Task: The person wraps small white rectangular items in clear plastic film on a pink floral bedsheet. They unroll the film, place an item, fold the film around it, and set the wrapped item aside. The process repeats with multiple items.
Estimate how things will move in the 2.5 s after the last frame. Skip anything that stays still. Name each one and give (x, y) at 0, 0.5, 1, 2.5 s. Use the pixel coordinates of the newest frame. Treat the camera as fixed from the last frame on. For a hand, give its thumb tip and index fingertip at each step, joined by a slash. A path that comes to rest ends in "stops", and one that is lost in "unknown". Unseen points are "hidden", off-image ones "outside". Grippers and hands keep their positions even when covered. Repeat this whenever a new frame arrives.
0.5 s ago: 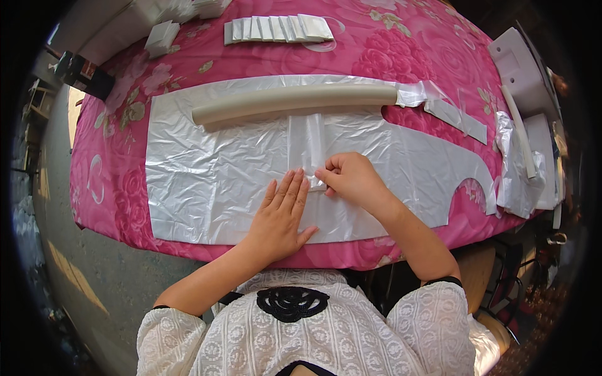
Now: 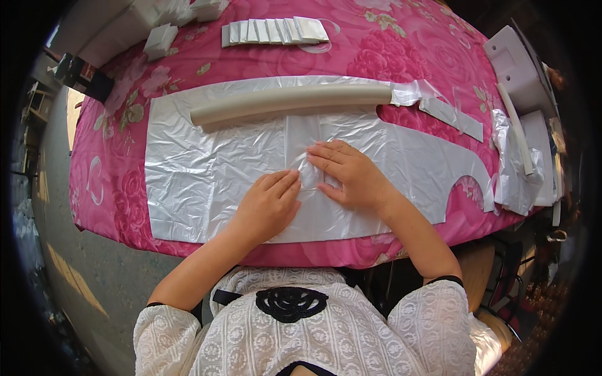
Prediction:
white rectangular item in clear plastic film: (305, 164) (302, 190) (299, 197) (297, 185)
left hand: (296, 204)/(299, 182) (295, 237)/(295, 225) (284, 225)/(289, 200) (325, 221)/(294, 159)
right hand: (325, 182)/(312, 161) (324, 206)/(313, 198) (319, 208)/(315, 201) (324, 195)/(334, 187)

